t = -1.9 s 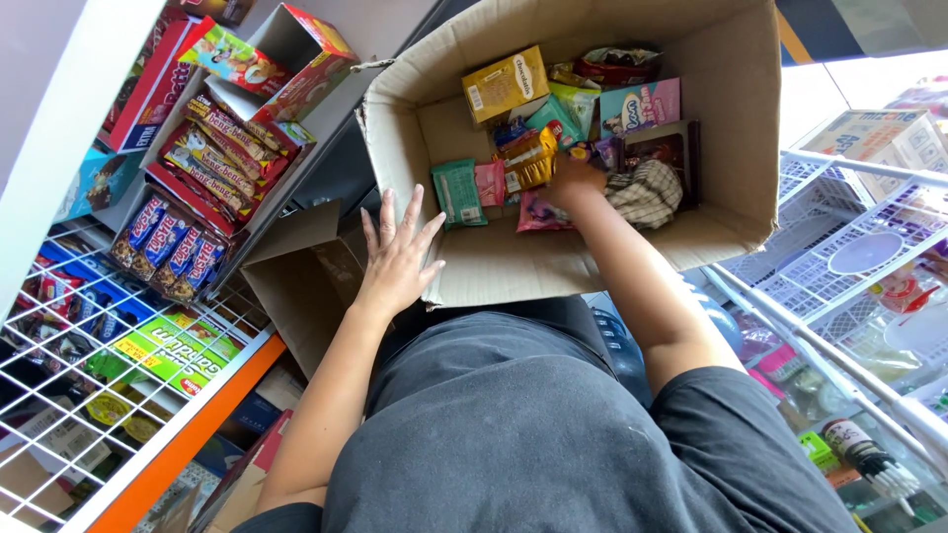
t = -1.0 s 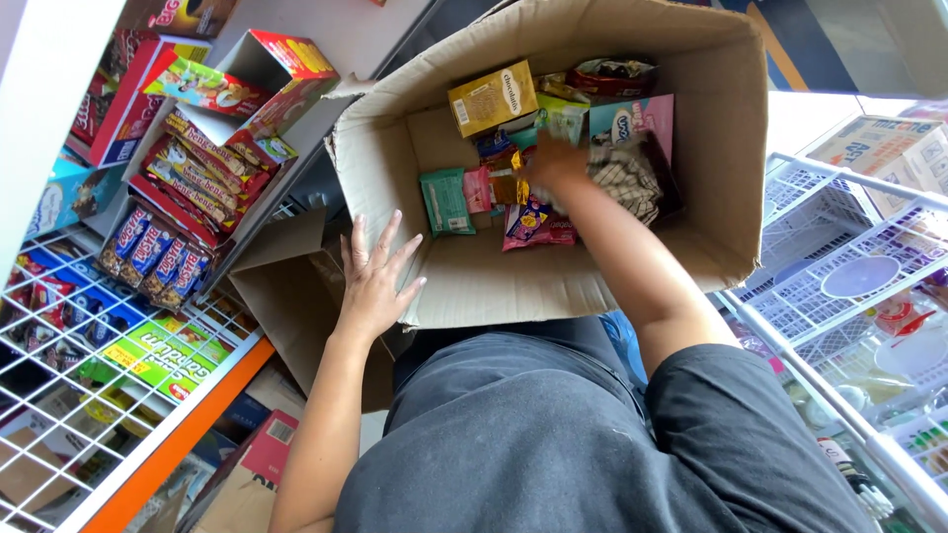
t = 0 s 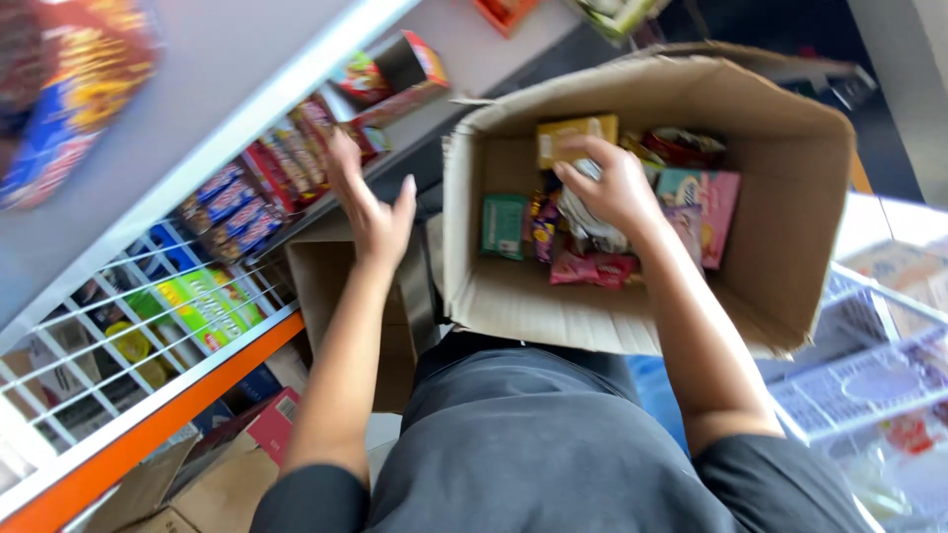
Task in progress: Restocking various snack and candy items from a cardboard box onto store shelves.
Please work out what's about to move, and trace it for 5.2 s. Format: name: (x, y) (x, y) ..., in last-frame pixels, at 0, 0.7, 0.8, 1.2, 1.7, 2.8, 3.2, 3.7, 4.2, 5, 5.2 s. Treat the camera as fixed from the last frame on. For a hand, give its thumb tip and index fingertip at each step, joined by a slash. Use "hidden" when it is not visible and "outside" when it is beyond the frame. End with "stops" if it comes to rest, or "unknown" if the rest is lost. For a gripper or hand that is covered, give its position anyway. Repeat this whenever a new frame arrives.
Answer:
checkered cloth: (590, 210) (609, 295) (600, 288) (563, 270) (589, 276) (658, 288) (794, 287) (745, 244) (730, 179) (687, 214) (665, 242)
red and green snack display box: (385, 81) (403, 146) (401, 209) (62, 362) outside hidden hidden hidden hidden hidden hidden
brown Yupi display box: (747, 199) (747, 199) (747, 199) (747, 199) (747, 199) (747, 199) (747, 199) (637, 186) (638, 244) (584, 231) (586, 216)
left hand: (414, 183)/(356, 146) (371, 195)/(319, 142) (363, 248)/(320, 189) (15, 449)/outside outside unknown
right hand: (561, 171)/(566, 145) (604, 241)/(609, 213) (596, 234)/(601, 206) (549, 211)/(554, 180) (577, 211)/(585, 182) (677, 227)/(701, 197) (820, 228)/(840, 197) (668, 198)/(680, 190) (679, 213)/(670, 185) (605, 246)/(606, 194) (596, 277)/(576, 210)

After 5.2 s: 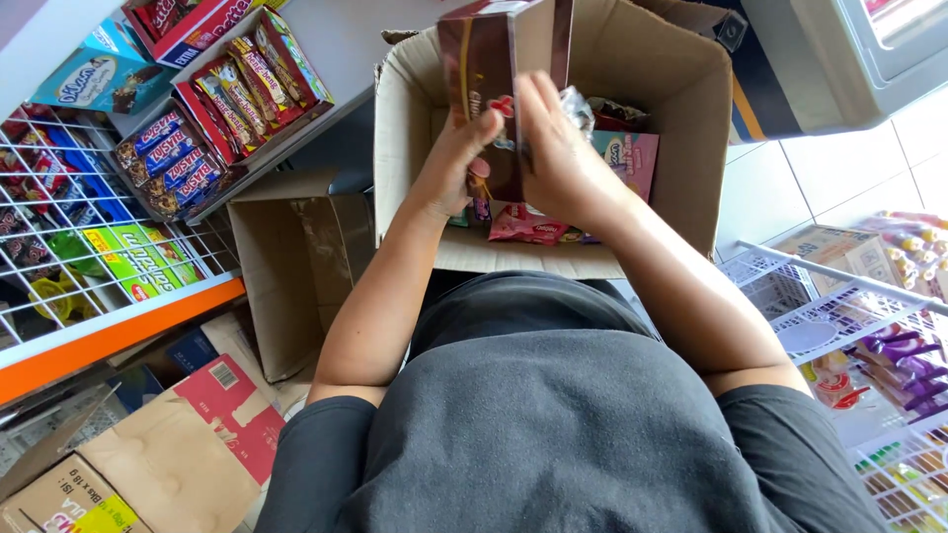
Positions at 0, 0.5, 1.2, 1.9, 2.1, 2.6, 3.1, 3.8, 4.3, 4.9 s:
checkered cloth: (575, 113) (557, 126) (587, 76) (552, 129) (538, 157) (494, 207) (660, 145) (777, 195) (688, 205) (635, 193)
brown Yupi display box: (501, 81) (503, 86) (532, 176) (458, 126) (432, 99) (393, 68) (330, 3) (372, 7) stops
purple wafer packet: (621, 203) (621, 203) (621, 203) (621, 203) (621, 203) (621, 203) (621, 203) (621, 203) (631, 169) (595, 100)
left hand: (486, 114)/(496, 78) (451, 106)/(490, 99) (509, 218)/(525, 123) (421, 127)/(451, 105) (413, 134)/(427, 109) (393, 116)/(389, 91) (319, 30)/(308, 26) (365, 54)/(334, 43) (433, 132)/(402, 81) (429, 145)/(414, 116)
right hand: (518, 159)/(493, 80) (534, 186)/(497, 145) (576, 122)/(559, 57) (541, 148)/(536, 102) (548, 124)/(549, 83) (527, 218)/(491, 175) (678, 153)/(698, 114) (827, 182)/(843, 163) (638, 184)/(672, 149) (643, 144)/(657, 113)

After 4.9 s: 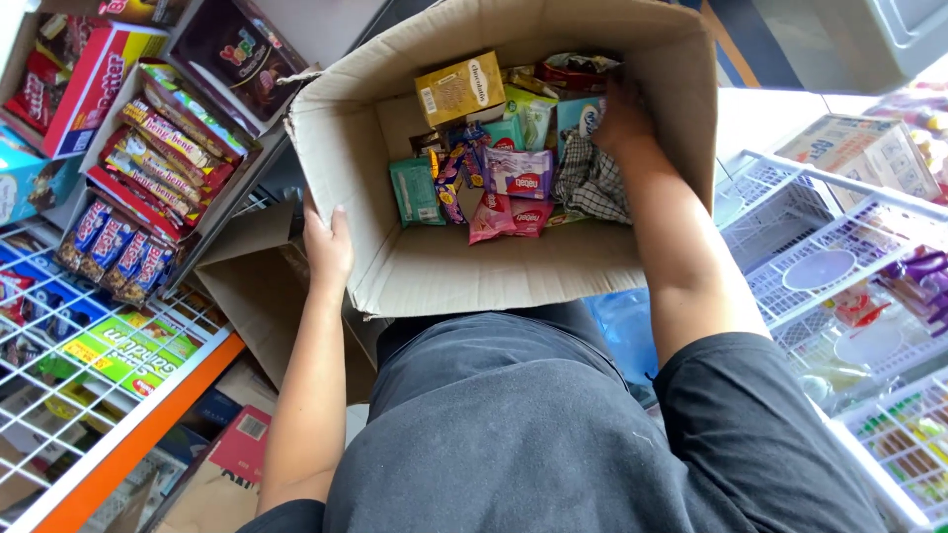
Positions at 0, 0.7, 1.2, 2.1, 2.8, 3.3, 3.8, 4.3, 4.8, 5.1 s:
checkered cloth: (590, 181) (579, 153) (578, 197) (564, 176) (360, 245) (398, 282) (664, 247) (590, 191) (568, 222) (546, 269)
small dark candy packet: hidden hidden hidden (407, 135) (345, 177) (280, 221) (287, 146) (292, 80) stops
purple and white candy display box: (459, 172) (459, 172) (459, 172) (459, 172) (459, 172) (459, 172) (459, 172) (472, 164) (525, 172) (517, 209)
left hand: (338, 207)/(313, 179) (325, 188)/(288, 154) (404, 144)/(403, 123) (404, 133)/(401, 124) (319, 227)/(366, 192) (230, 190)/(255, 171) (250, 45)/(203, 33) (382, 182)/(341, 136) (409, 191)/(393, 154) (472, 177)/(483, 171)
right hand: (590, 124)/(601, 83) (509, 146)/(518, 125) (513, 216)/(499, 197) (570, 143)/(577, 116) (355, 304)/(299, 259) (424, 311)/(384, 284) (716, 263)/(703, 235) (478, 192)/(494, 178) (554, 180)/(545, 186) (532, 257)/(526, 239)

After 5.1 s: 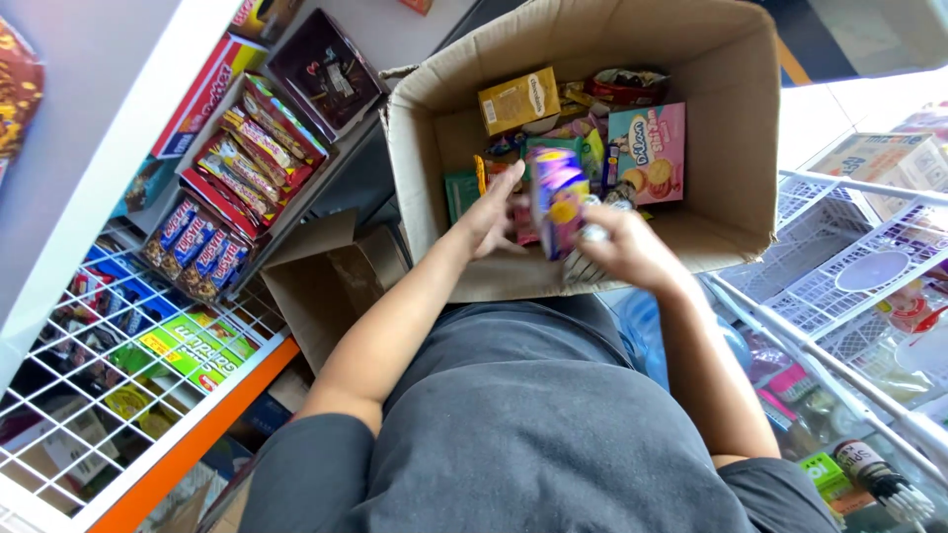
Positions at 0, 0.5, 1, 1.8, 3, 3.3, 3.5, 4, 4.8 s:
checkered cloth: (588, 252) (586, 265) (501, 215) (457, 276) (523, 300) (502, 304) (492, 301) (585, 275) (660, 198)
purple and white candy display box: (557, 198) (490, 215) (433, 264) (447, 294) (378, 252) (429, 230) (422, 227) (359, 109) (329, 92)
left hand: (515, 168)/(521, 170) (510, 213)/(486, 151) (412, 207)/(452, 158) (382, 225)/(425, 151) (310, 283)/(362, 198) (372, 250)/(376, 193) (382, 248)/(364, 201) (289, 95)/(282, 91) (409, 159)/(410, 138)
right hand: (575, 239)/(567, 224) (568, 244)/(586, 238) (469, 250)/(460, 212) (479, 302)/(457, 271) (570, 245)/(542, 213) (458, 280)/(468, 246) (446, 272)/(461, 244) (575, 239)/(587, 213) (651, 162)/(661, 156)

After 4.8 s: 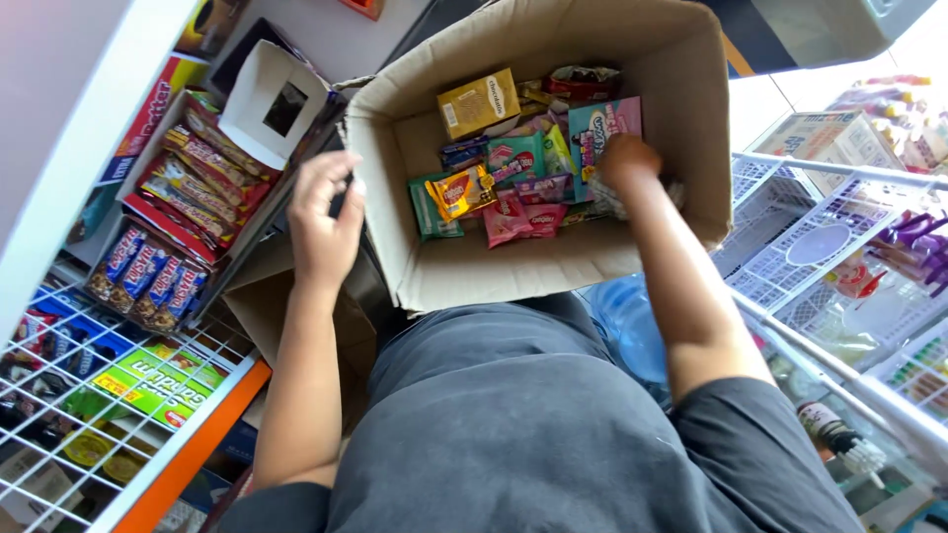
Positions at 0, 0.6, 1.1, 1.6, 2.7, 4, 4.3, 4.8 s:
checkered cloth: (610, 195) (640, 189) (612, 200) (486, 238) (441, 291) (537, 249) (556, 237) (589, 226)
purple candy bar: hidden hidden (515, 188) (444, 258) (249, 140) (212, 145) stops
left hand: (356, 182)/(354, 160) (450, 200)/(452, 177) (478, 214)/(476, 187) (426, 243)/(441, 227) (180, 132)/(184, 130) (442, 168)/(445, 163) (478, 170)/(483, 157) (480, 184)/(473, 168)
right hand: (599, 162)/(608, 155) (561, 173)/(588, 165) (532, 224)/(551, 197) (460, 268)/(459, 247) (427, 277)/(439, 254) (542, 231)/(547, 220) (558, 245)/(562, 228) (606, 222)/(608, 199)

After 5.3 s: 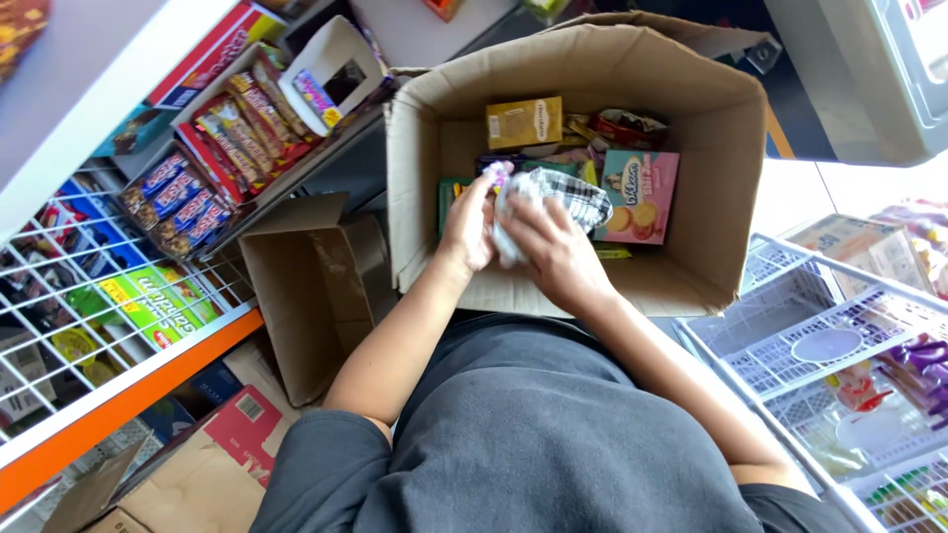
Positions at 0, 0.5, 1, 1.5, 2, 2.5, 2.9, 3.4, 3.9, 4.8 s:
checkered cloth: (551, 201) (477, 250) (494, 240) (510, 241) (509, 238) (512, 239) (525, 234) (582, 215) (606, 203) (530, 220)
purple candy bar: (499, 178) (450, 211) (307, 71) (327, 84) (311, 77) (297, 67) (286, 50) (311, 55) stops
purple candy bar: hidden hidden hidden hidden hidden hidden hidden hidden (484, 134) (502, 191)
left hand: (487, 173)/(507, 168) (443, 201)/(458, 168) (272, 63)/(268, 57) (287, 36)/(292, 38) (277, 36)/(298, 55) (335, 95)/(315, 70) (340, 92)/(315, 70) (498, 135)/(500, 128) (505, 145)/(511, 133) (468, 190)/(480, 161)
right hand: (532, 257)/(507, 215) (452, 254)/(464, 230) (487, 221)/(497, 210) (511, 220)/(521, 213) (510, 217)/(521, 207) (510, 220)/(520, 212) (523, 218)/(534, 209) (593, 201)/(603, 191) (623, 220)/(630, 211) (534, 189)/(538, 172)

